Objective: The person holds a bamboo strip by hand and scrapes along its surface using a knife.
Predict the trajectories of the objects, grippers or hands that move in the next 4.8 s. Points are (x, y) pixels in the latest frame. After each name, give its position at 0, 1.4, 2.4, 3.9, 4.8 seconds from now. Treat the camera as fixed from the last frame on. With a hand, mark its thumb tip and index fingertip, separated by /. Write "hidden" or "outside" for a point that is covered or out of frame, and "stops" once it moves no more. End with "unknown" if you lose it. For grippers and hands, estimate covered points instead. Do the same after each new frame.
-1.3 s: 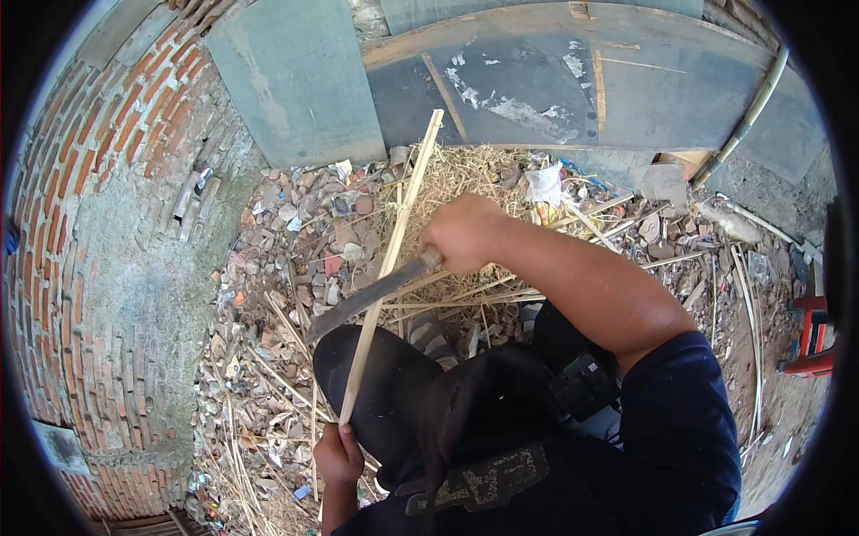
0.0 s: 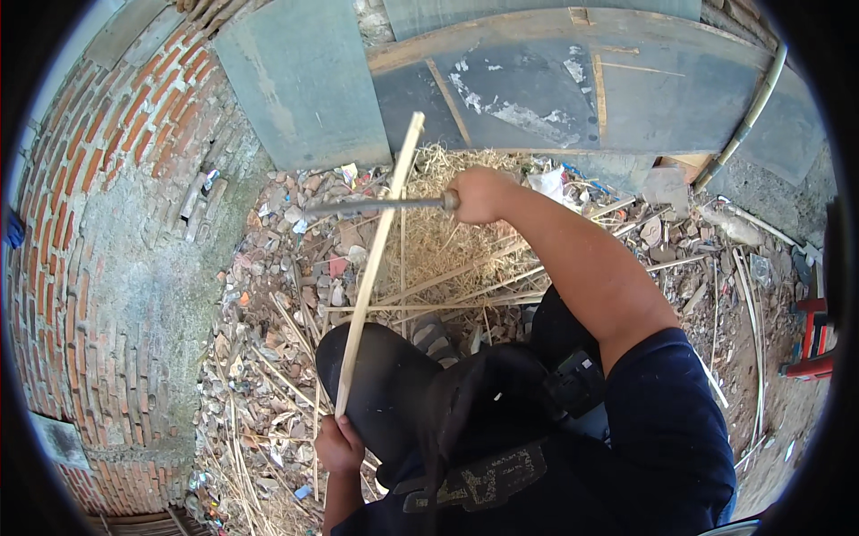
long knife with wooden handle: (388, 205) (386, 207) (390, 182) (375, 212) (388, 194)
right hand: (467, 222)/(463, 219) (465, 214)/(458, 210) (469, 200)/(467, 193) (454, 217)/(452, 214) (463, 203)/(463, 198)

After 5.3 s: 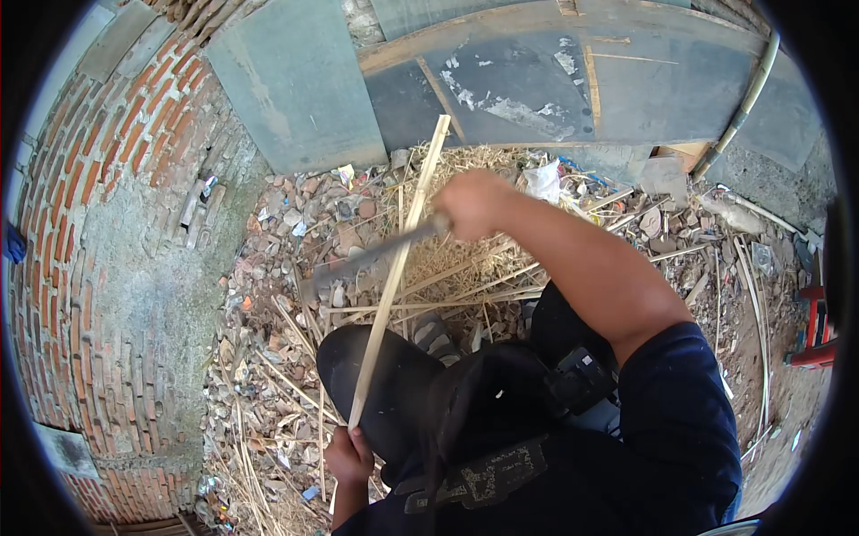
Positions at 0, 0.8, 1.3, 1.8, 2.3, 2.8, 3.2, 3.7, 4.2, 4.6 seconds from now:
long pale bamboo strip: (396, 271) (390, 265) (372, 253) (372, 249) (384, 255) (376, 253) (376, 249) (369, 249) stops
long knife with wooden handle: (381, 249) (399, 175) (381, 263) (379, 194) (409, 149) (389, 213) (386, 220) (385, 171) (376, 227) (382, 184)
left hand: (355, 430)/(353, 439) (354, 419)/(352, 431) (354, 421)/(354, 431) (353, 417)/(351, 428) stops
right hand: (461, 222)/(457, 216) (478, 186)/(476, 181) (455, 225)/(449, 219) (463, 198)/(455, 196) (483, 174)/(480, 167) (470, 205)/(466, 199) (473, 207)/(462, 195) (471, 189)/(464, 178) (460, 212)/(456, 204) (469, 190)/(461, 179)

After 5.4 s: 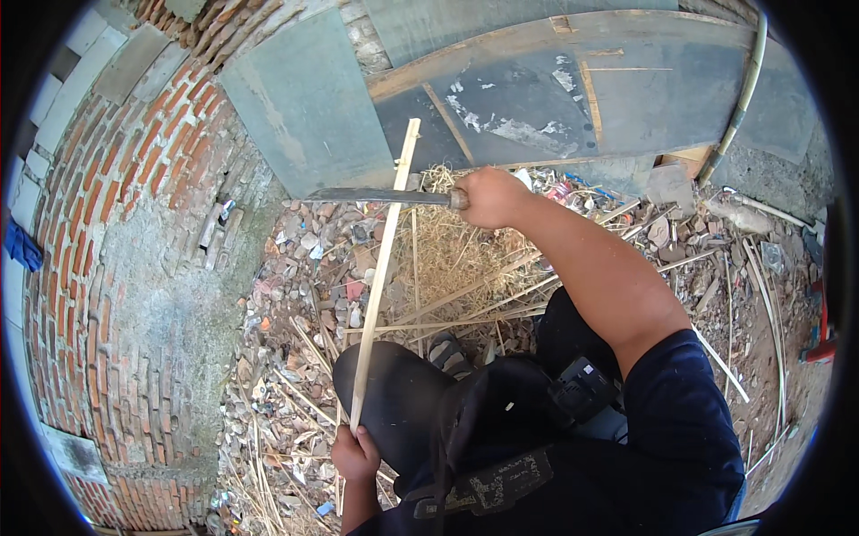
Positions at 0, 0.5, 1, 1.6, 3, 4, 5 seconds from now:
long pale bamboo strip: (380, 275) (377, 286) (387, 288) (383, 288) (399, 297) (388, 285) (374, 274)
long knife with wooden handle: (393, 196) (397, 233) (406, 235) (399, 239) (401, 259) (389, 214) (389, 262)
left hand: (359, 427)/(356, 436) (364, 442)/(365, 452) (358, 438)/(360, 442) (363, 435)/(363, 439) (367, 439)/(363, 449) (365, 433)/(361, 439) (361, 426)/(359, 435)
right hand: (474, 211)/(468, 204) (474, 226)/(471, 219) (481, 225)/(475, 218) (477, 230)/(469, 223) (476, 229)/(473, 228) (466, 220)/(466, 216) (466, 240)/(462, 235)

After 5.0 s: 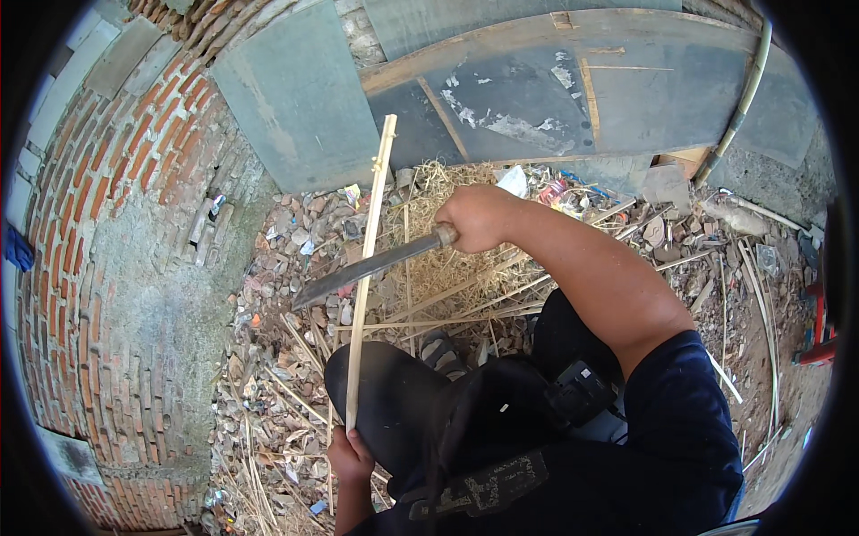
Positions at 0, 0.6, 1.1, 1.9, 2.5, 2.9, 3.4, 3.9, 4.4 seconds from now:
long pale bamboo strip: (365, 272) (358, 272) (350, 269) (350, 279) (376, 282) (378, 284) (381, 284) (368, 276) (367, 272)
long knife with wooden handle: (381, 261) (375, 213) (367, 233) (368, 274) (388, 259) (396, 196) (404, 183) (381, 224) (386, 239)
right hand: (460, 239)/(456, 234) (458, 220)/(460, 209) (453, 228)/(448, 219) (451, 247)/(443, 236) (467, 232)/(463, 225) (475, 206)/(469, 203) (475, 202)/(473, 199) (457, 224)/(453, 222) (468, 231)/(461, 229)

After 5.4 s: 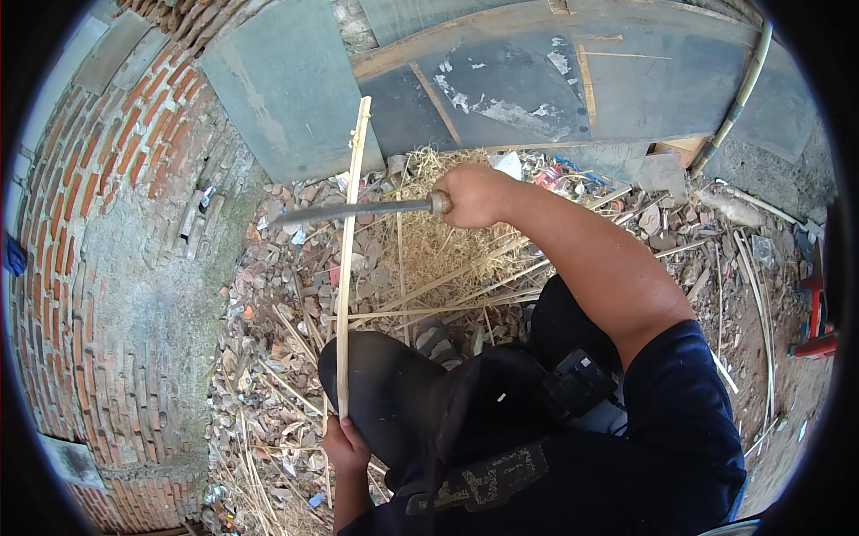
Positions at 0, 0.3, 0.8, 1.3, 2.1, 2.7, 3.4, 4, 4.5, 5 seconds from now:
long pale bamboo strip: (346, 257) (345, 257) (348, 260) (338, 255) (370, 267) (366, 267) (355, 266) stops
long knife with wooden handle: (368, 209) (363, 228) (367, 228) (363, 255) (390, 218) (390, 179) (370, 215) (381, 191) (372, 219) (374, 218)
right hand: (454, 212)/(449, 207) (451, 220)/(445, 213) (454, 218)/(449, 212) (446, 229)/(442, 224) (476, 214)/(470, 209) (470, 202)/(470, 197) (454, 221)/(453, 218) (461, 209)/(465, 205) (456, 222)/(454, 218) (458, 220)/(455, 212)

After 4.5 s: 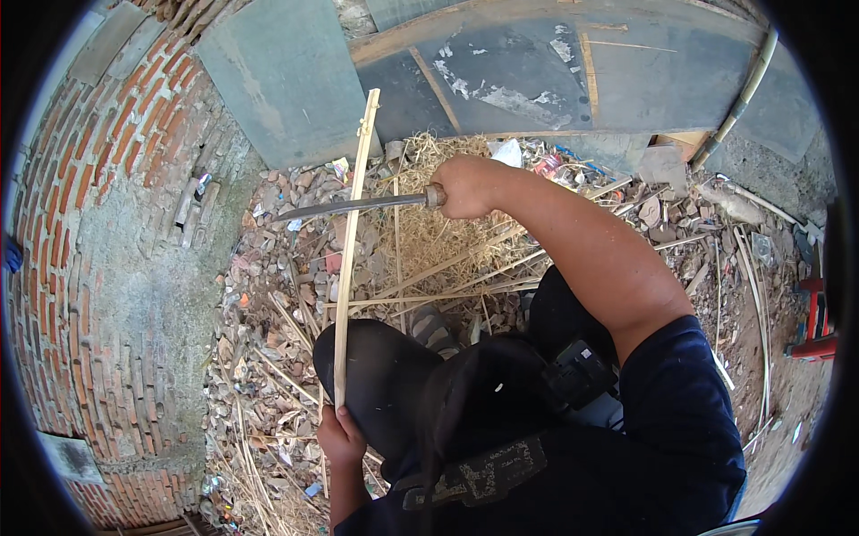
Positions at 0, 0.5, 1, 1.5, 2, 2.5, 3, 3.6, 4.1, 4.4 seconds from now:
long pale bamboo strip: (349, 248) (354, 249) (355, 247) (351, 245) (350, 245) (340, 243) (338, 252) (362, 260) (361, 259) (364, 253)
long knife with wooden handle: (368, 204) (370, 204) (373, 203) (370, 202) (367, 203) (358, 210) (355, 228) (368, 241) (370, 227) (371, 220)

